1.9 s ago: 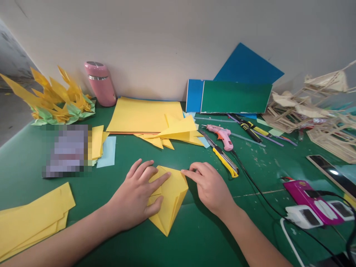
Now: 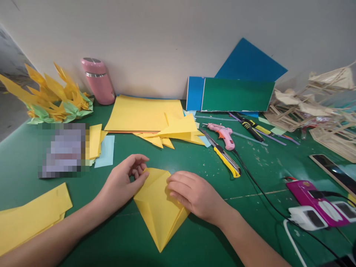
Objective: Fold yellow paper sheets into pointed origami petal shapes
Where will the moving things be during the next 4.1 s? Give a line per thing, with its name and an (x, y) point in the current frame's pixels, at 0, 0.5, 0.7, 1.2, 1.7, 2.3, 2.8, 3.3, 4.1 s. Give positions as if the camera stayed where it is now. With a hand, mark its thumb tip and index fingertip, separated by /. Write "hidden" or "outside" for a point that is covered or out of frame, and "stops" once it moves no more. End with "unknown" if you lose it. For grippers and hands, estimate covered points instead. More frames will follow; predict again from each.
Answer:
left hand: (148, 170)/(148, 163) (149, 174)/(150, 176) (146, 176)/(152, 180) (144, 178)/(155, 184) (148, 185)/(159, 187) (148, 183)/(156, 186) (147, 183)/(153, 194) (133, 185)/(162, 186) (146, 183)/(160, 183)
right hand: (170, 191)/(165, 191) (167, 192)/(161, 189) (167, 193)/(162, 189) (168, 194)/(162, 190) (167, 194)/(164, 189) (167, 195)/(163, 190) (167, 195)/(162, 187) (170, 194)/(167, 181) (170, 195)/(166, 184)

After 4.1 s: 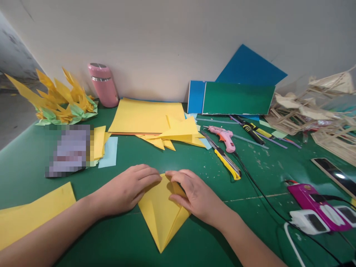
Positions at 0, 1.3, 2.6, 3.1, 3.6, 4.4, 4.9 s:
folded yellow origami petal: (162, 209) (162, 209) (166, 209) (163, 188) (165, 181) (165, 186) (167, 188)
left hand: (148, 183)/(161, 184) (141, 176)/(137, 186) (155, 208)/(153, 199) (148, 185)/(146, 190) (151, 182)/(152, 173) (154, 182)/(157, 181) (154, 189)/(158, 184)
right hand: (171, 195)/(168, 184) (168, 197)/(162, 184) (175, 188)/(169, 169) (178, 180)/(173, 170) (180, 179)/(176, 181) (184, 179)/(175, 180) (176, 188)/(179, 168)

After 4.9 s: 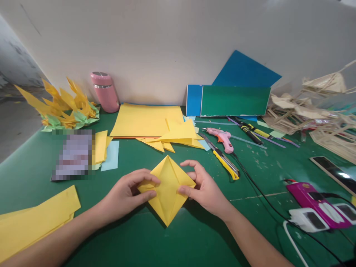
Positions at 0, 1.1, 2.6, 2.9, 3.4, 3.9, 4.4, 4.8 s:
left hand: (155, 190)/(159, 186) (142, 198)/(146, 202) (152, 194)/(152, 192) (157, 207)/(154, 197) (162, 221)/(155, 198) (155, 209)/(155, 197) (163, 222)/(154, 205) (159, 209)/(154, 205)
right hand: (176, 188)/(178, 170) (182, 186)/(169, 187) (180, 186)/(172, 191) (165, 206)/(170, 193) (178, 185)/(173, 185) (160, 220)/(165, 187) (163, 216)/(165, 184) (172, 211)/(166, 184)

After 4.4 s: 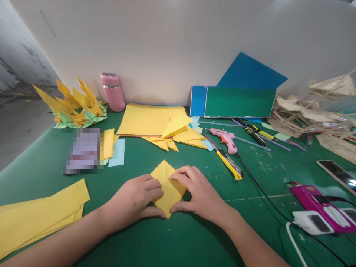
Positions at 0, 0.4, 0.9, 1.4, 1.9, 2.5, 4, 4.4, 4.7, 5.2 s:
folded yellow origami petal: (167, 187) (168, 184) (166, 175) stops
left hand: (167, 216)/(159, 200) (164, 203)/(158, 200) (156, 172)/(153, 181) (151, 179)/(151, 173) (150, 176)/(145, 183) (150, 177)/(145, 185) (157, 176)/(164, 176) (158, 176)/(163, 177) (158, 176)/(163, 177) (158, 177)/(161, 179)
right hand: (168, 210)/(169, 180) (176, 206)/(171, 180) (179, 180)/(180, 187) (181, 176)/(179, 176) (181, 175)/(180, 178) (180, 174)/(174, 175) (176, 181)/(166, 171) (186, 172)/(175, 165) (188, 176)/(174, 169) (184, 174)/(178, 168)

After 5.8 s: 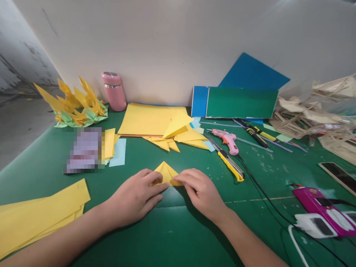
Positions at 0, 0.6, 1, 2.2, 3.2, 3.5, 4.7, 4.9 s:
folded yellow origami petal: (166, 175) (168, 181) (168, 189) (169, 188) (169, 187) (169, 187) (167, 178) (168, 177)
left hand: (159, 190)/(169, 188) (157, 180)/(163, 177) (161, 184)/(164, 188) (160, 189)/(163, 195) (164, 202)/(171, 202) (161, 204)/(173, 201) (154, 167)/(163, 168) (161, 159)/(172, 156)
right hand: (184, 180)/(171, 180) (180, 182)/(172, 171) (178, 183)/(175, 184) (179, 186)/(172, 191) (177, 191)/(177, 196) (184, 189)/(176, 193) (171, 191)/(168, 179) (171, 188)/(168, 175)

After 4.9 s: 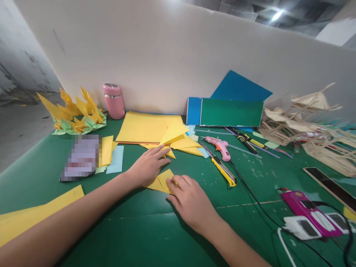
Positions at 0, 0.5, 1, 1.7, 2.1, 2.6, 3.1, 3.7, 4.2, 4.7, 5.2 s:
folded yellow origami petal: (165, 183) (166, 178) (168, 154) (163, 150) (161, 150) (165, 151) (170, 152) stops
creased yellow paper square: (174, 133) (174, 133) (174, 133) (172, 136) (174, 134) (169, 165) (164, 194) (169, 198) (163, 203) (165, 185) (171, 187)
left hand: (158, 166)/(169, 163) (158, 162)/(174, 152) (157, 158)/(171, 149) (161, 162)/(172, 159) (164, 156)/(166, 144) (177, 188)/(169, 155) (160, 184)/(163, 178) (153, 190)/(151, 161) (158, 183)/(161, 173) (161, 184)/(156, 177) (159, 200)/(155, 166)
right hand: (167, 195)/(164, 182) (167, 190)/(164, 178) (163, 162)/(164, 153) (171, 145)/(168, 136) (175, 143)/(172, 137) (167, 194)/(167, 164) (175, 211)/(156, 211) (184, 202)/(165, 203) (182, 206)/(165, 217) (182, 194)/(178, 195) (188, 188)/(181, 186)

